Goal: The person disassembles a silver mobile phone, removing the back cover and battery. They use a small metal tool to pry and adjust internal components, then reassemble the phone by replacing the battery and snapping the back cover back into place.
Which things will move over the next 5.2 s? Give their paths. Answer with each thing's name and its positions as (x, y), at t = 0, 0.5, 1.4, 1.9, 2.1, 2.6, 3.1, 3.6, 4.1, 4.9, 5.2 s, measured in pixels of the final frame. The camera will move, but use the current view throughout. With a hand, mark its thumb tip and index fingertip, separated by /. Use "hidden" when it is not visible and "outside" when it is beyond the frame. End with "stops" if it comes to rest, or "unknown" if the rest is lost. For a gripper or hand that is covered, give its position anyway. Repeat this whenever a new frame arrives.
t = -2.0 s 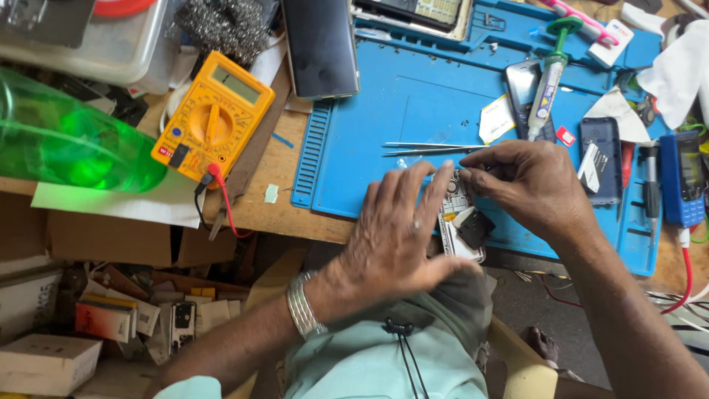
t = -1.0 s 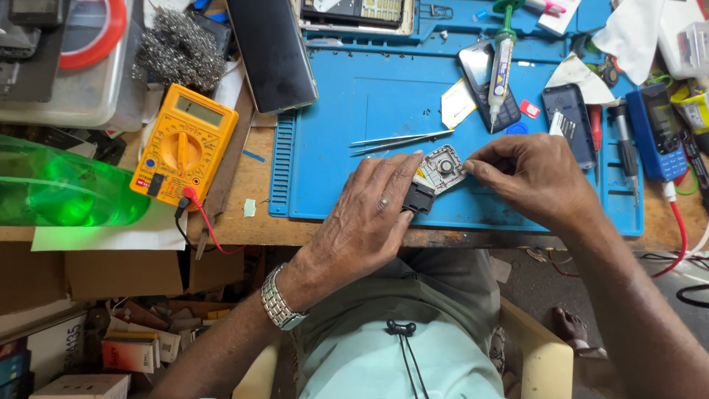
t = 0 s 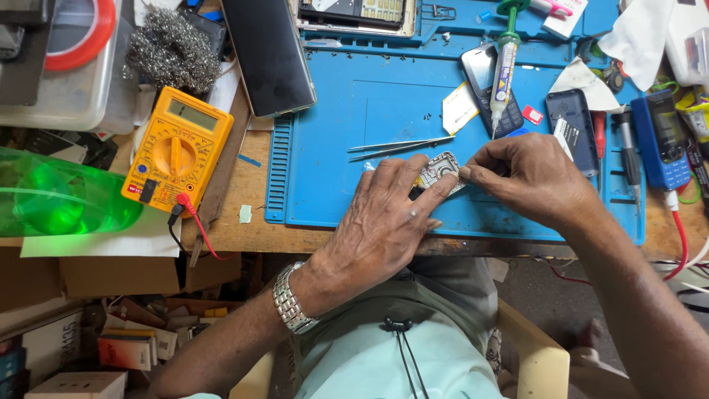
opened silver mobile phone: (429, 185) (426, 185) (425, 184) (425, 185) (426, 186) (427, 186) (428, 187) (426, 188) (431, 191) (444, 188) (442, 187)
left hand: (433, 223)/(452, 173) (443, 224)/(454, 176) (449, 230)/(452, 180) (446, 227)/(450, 178) (445, 226)/(450, 178) (446, 229)/(449, 179) (449, 233)/(456, 182) (450, 232)/(456, 183) (435, 220)/(450, 178) (433, 215)/(443, 176) (456, 213)/(449, 153)
right hand: (466, 173)/(473, 172) (468, 181)/(466, 173) (461, 181)/(465, 177) (465, 181)/(466, 176) (464, 180)/(466, 178) (464, 180)/(471, 178) (469, 177)/(468, 178) (464, 181)/(472, 176) (465, 179)/(469, 185) (487, 182)/(477, 163) (475, 186)/(468, 170)

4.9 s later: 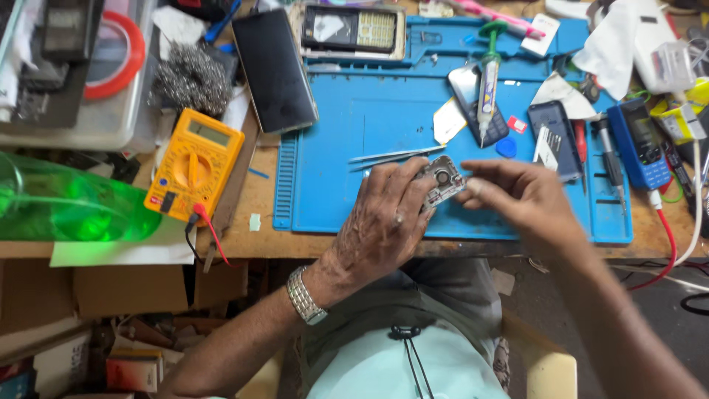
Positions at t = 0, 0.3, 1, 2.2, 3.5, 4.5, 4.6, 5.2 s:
opened silver mobile phone: (432, 187) (431, 187) (429, 189) (429, 194) (431, 196) (427, 200) (424, 202) (416, 204)
left hand: (425, 214)/(431, 176) (442, 208)/(432, 153) (411, 162)/(427, 151) (412, 171)/(423, 153) (418, 174)/(424, 152) (425, 177)/(424, 156) stops
right hand: (473, 182)/(464, 166) (463, 186)/(456, 172) (462, 198)/(461, 175) (444, 155)/(444, 151) (447, 163)/(446, 157) (440, 169)/(444, 153) (438, 172)/(440, 150) (432, 169)/(428, 156)

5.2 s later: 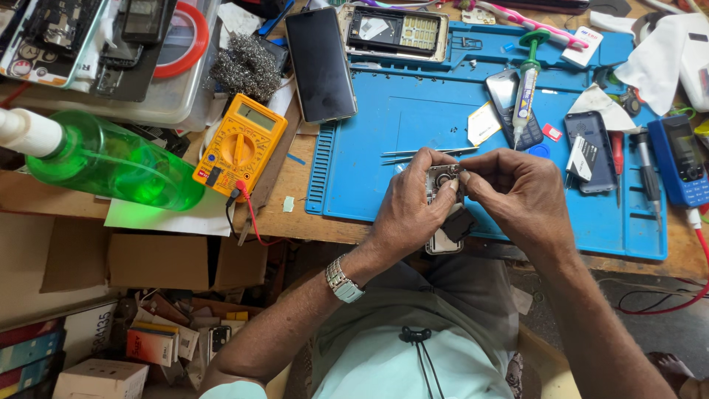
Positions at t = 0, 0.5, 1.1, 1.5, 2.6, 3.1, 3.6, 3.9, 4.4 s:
left hand: (456, 181)/(452, 165) (454, 183)/(449, 167) (454, 183)/(450, 168) (451, 181)/(444, 167) (442, 173)/(451, 168) (447, 185)/(466, 160) stops

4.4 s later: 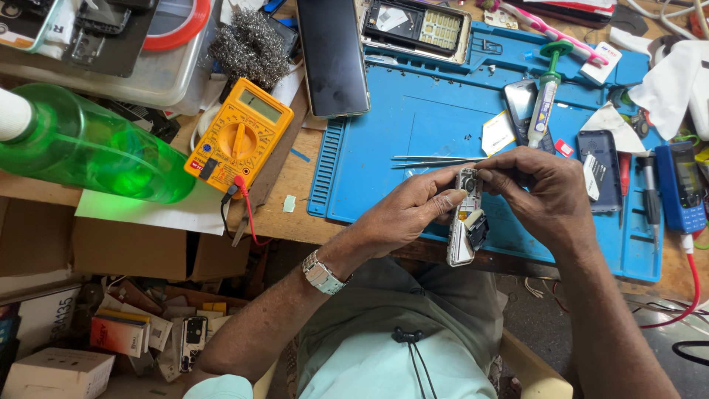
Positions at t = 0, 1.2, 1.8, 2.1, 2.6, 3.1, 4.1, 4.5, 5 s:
opened silver mobile phone: (465, 217) (465, 217) (464, 218) (464, 219) (455, 192) (454, 194) (457, 207) stops
left hand: (462, 194)/(482, 172) (463, 192)/(486, 177) (464, 194)/(485, 173) (465, 192)/(488, 178) (443, 164)/(468, 135) (445, 165)/(469, 144) (455, 187)/(469, 154) (458, 188)/(471, 153) (459, 189)/(475, 158)
right hand: (483, 176)/(482, 167) (487, 177)/(483, 169) (484, 178)/(484, 170) (486, 179)/(485, 169) (480, 233)/(480, 196) (481, 223)/(480, 192) (485, 190)/(479, 171) (484, 193)/(483, 172) (488, 193)/(469, 166)

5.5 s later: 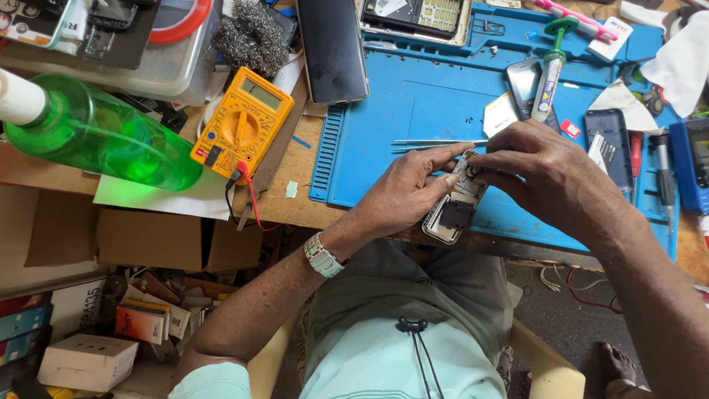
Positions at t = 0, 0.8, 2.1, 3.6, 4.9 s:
opened silver mobile phone: (455, 198) (456, 198) (454, 194) (456, 184) (464, 184)
left hand: (461, 175)/(476, 144) (457, 174)/(475, 147) (456, 156)/(461, 152) (459, 157)/(466, 134) (456, 169)/(465, 146)
right hand: (486, 181)/(471, 162) (486, 179)/(475, 163) (466, 164)/(460, 159) (480, 160)/(481, 137) (478, 180)/(496, 158)

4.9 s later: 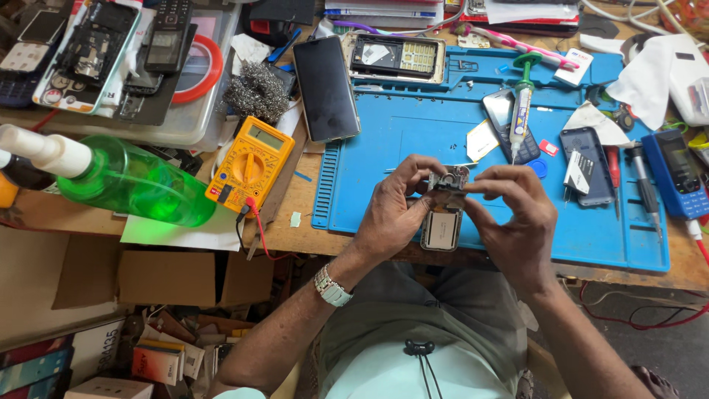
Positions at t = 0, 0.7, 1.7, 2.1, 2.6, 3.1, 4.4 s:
opened silver mobile phone: (445, 207) (445, 208) (441, 209) (442, 205) (431, 196) (449, 206) (424, 200)
metal tweezers: (430, 168) (430, 168) (430, 168) (430, 168) (430, 168) (430, 168) (537, 193)
left hand: (437, 194)/(442, 173) (444, 197)/(440, 188) (439, 196)/(438, 188) (439, 182)/(448, 176) (443, 222)/(437, 186) (444, 228)/(452, 197) (422, 221)/(439, 199)
right hand: (458, 202)/(470, 181) (467, 174)/(466, 167) (462, 177)/(463, 168) (532, 180)/(533, 167) (592, 205)/(595, 191) outside (547, 200)/(543, 181)

